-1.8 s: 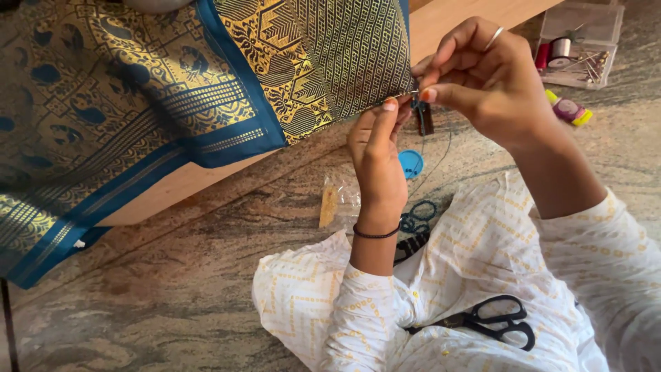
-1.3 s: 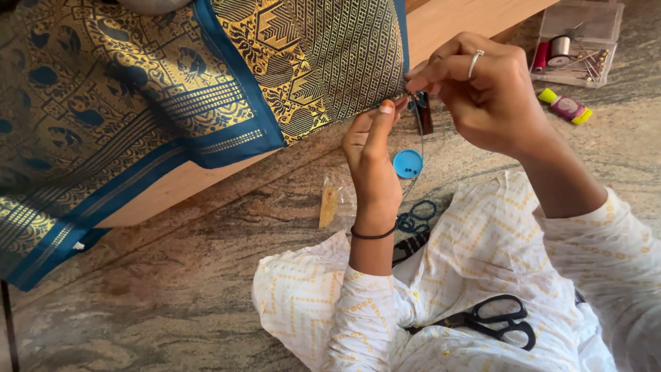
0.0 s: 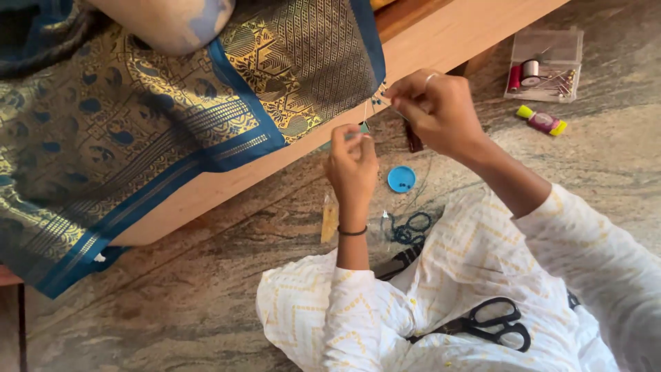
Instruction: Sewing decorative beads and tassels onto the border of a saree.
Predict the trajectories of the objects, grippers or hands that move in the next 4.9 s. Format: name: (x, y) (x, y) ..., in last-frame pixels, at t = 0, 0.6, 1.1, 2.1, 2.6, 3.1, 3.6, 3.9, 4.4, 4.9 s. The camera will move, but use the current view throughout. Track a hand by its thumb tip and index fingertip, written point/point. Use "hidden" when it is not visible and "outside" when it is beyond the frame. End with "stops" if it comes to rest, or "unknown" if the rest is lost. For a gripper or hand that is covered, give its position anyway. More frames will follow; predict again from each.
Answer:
sewing needle with teal thread: (366, 112) (369, 126) (381, 158) (397, 206) (405, 231) (404, 240) (430, 260) (448, 287) (486, 346) (448, 299)
left hand: (368, 135)/(356, 129) (370, 131)/(369, 120) (384, 170)/(386, 163) (381, 178)/(395, 170) (401, 227)/(409, 232) (394, 234)/(404, 241) (429, 257)/(437, 265) (446, 285)/(452, 293) (486, 340)/(487, 352) (446, 303)/(447, 302)
right hand: (399, 100)/(395, 95) (375, 125)/(376, 124) (382, 153)/(380, 157) (437, 302)/(432, 305) (400, 129)/(396, 101) (434, 196)/(432, 169) (394, 191)/(391, 182) (404, 143)/(400, 137) (399, 160)/(389, 150) (411, 187)/(395, 181)

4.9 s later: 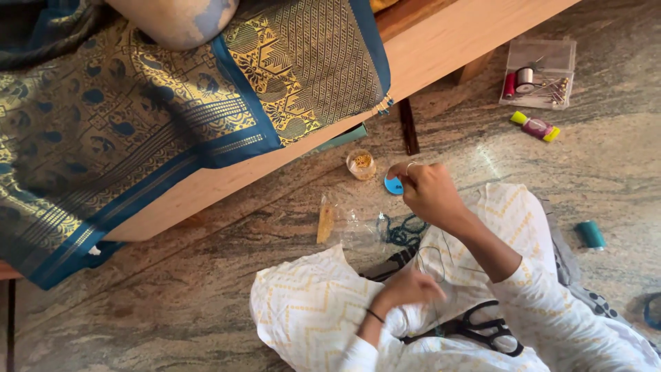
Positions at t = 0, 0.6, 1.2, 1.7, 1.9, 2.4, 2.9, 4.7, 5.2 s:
sewing needle with teal thread: (440, 293) hidden hidden hidden hidden (476, 235) (442, 270) (516, 220) (491, 203)
blue and gold saree: (191, 109) (193, 100) (201, 111) (213, 105) (176, 110) stops
left hand: (438, 297)/(439, 296) (359, 102)/(364, 100) (342, 104)/(367, 91) (362, 100)/(384, 102) (354, 105)/(387, 108) (369, 191)/(379, 190) (457, 280)/(454, 257) (266, 262)/(272, 263) (216, 257)/(219, 260)
right hand: (405, 180)/(390, 174) (395, 72)/(385, 69) (407, 66)/(404, 74) (419, 89)/(417, 89) (428, 97)/(427, 96) (489, 244)/(482, 242) (455, 281)/(446, 277) (527, 223)/(521, 221) unknown

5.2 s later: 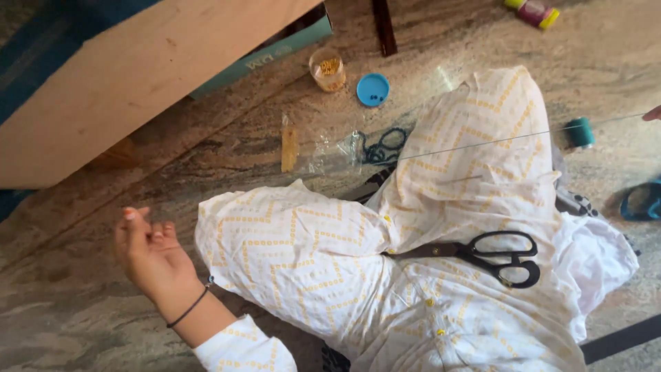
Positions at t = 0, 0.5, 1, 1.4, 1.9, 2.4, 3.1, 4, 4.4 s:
sewing needle with teal thread: (479, 118) (451, 101) (424, 84) (419, 84) (419, 84) (392, 71) (397, 79) (420, 80) (415, 82)
left hand: (134, 215)/(140, 218) (266, 174)/(251, 163) (350, 72)/(335, 68) (332, 70)/(328, 78) (330, 74)/(323, 76) (371, 72)/(380, 69) (380, 76)/(393, 70) (362, 106)/(360, 106) (358, 121)/(356, 104)

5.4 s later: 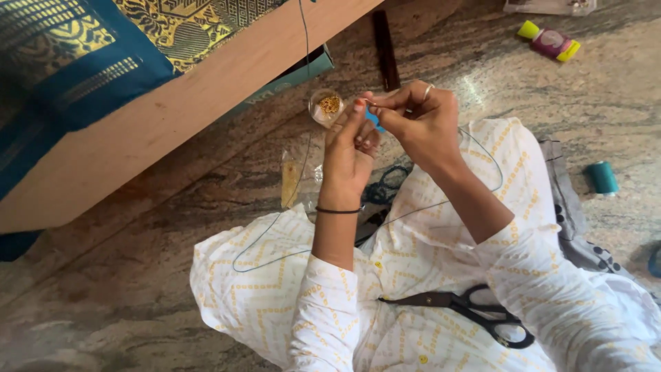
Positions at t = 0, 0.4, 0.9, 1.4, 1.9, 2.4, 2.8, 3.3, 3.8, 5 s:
sewing needle with teal thread: (370, 104) (374, 109) (370, 102) (365, 101) (360, 99) (350, 95) (349, 95) (352, 103) (360, 131) (378, 126)
left hand: (358, 105)/(369, 97) (358, 109)/(370, 100) (360, 103)/(365, 105) (355, 100)/(366, 88) (351, 99)/(362, 90) (301, 87)/(330, 67) (290, 86)/(332, 62) (293, 83)/(339, 60) (308, 93)/(353, 76) (367, 123)/(373, 115)
right hand: (378, 107)/(380, 107) (383, 114)/(388, 116) (379, 110)/(380, 108) (374, 106)/(377, 107) (365, 104)/(367, 101) (360, 106)/(360, 98) (359, 101)/(360, 96) (365, 106)/(366, 100) (374, 134)/(371, 130) (377, 129)/(382, 115)

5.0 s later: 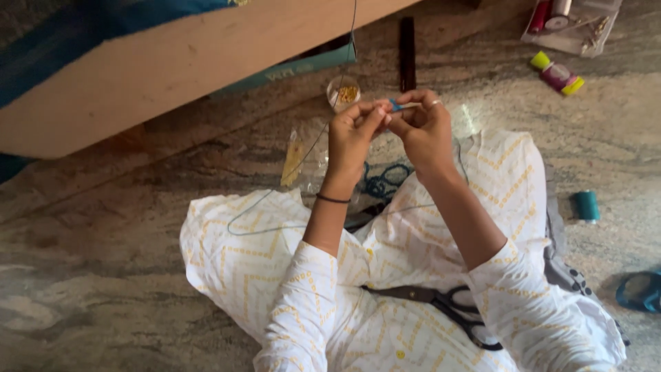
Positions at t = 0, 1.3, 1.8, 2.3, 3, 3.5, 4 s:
sewing needle with teal thread: (390, 114) (441, 96) (438, 95) (433, 96) stops
left hand: (380, 108)/(387, 103) (334, 91)/(331, 96) (345, 80)/(338, 81) (398, 142)/(394, 143) (383, 136)/(380, 136) (380, 112)/(379, 115) (376, 116)/(376, 114)
right hand: (389, 115)/(396, 103) (445, 95)/(447, 94) (441, 94)/(442, 93) (437, 96)/(438, 97) stops

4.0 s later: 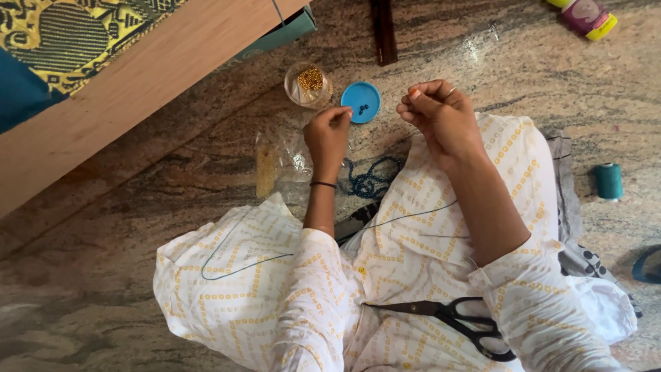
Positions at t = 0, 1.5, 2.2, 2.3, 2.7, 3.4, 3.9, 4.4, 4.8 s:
sewing needle with teal thread: (410, 94) (414, 97) (413, 98) (414, 99) (405, 101) (348, 118) (326, 161) (325, 161) (321, 166)
small dark blue bead: hidden hidden hidden hidden (356, 108) (337, 111) (321, 141) hidden hidden
left hand: (349, 112)/(349, 109) (350, 109)/(351, 111) (366, 118)/(363, 118) (366, 118)/(364, 117) (363, 109)/(360, 111) (327, 120)/(342, 115) (311, 148)/(326, 142) (285, 152)/(327, 146) (226, 149)/(292, 111)
right hand: (416, 91)/(415, 93) (420, 93)/(419, 95) (419, 96)/(418, 98) (419, 96)/(418, 97) (411, 103)/(410, 96) (359, 131)/(363, 123) (340, 171)/(341, 171) (339, 171)/(341, 166) (330, 179)/(332, 171)

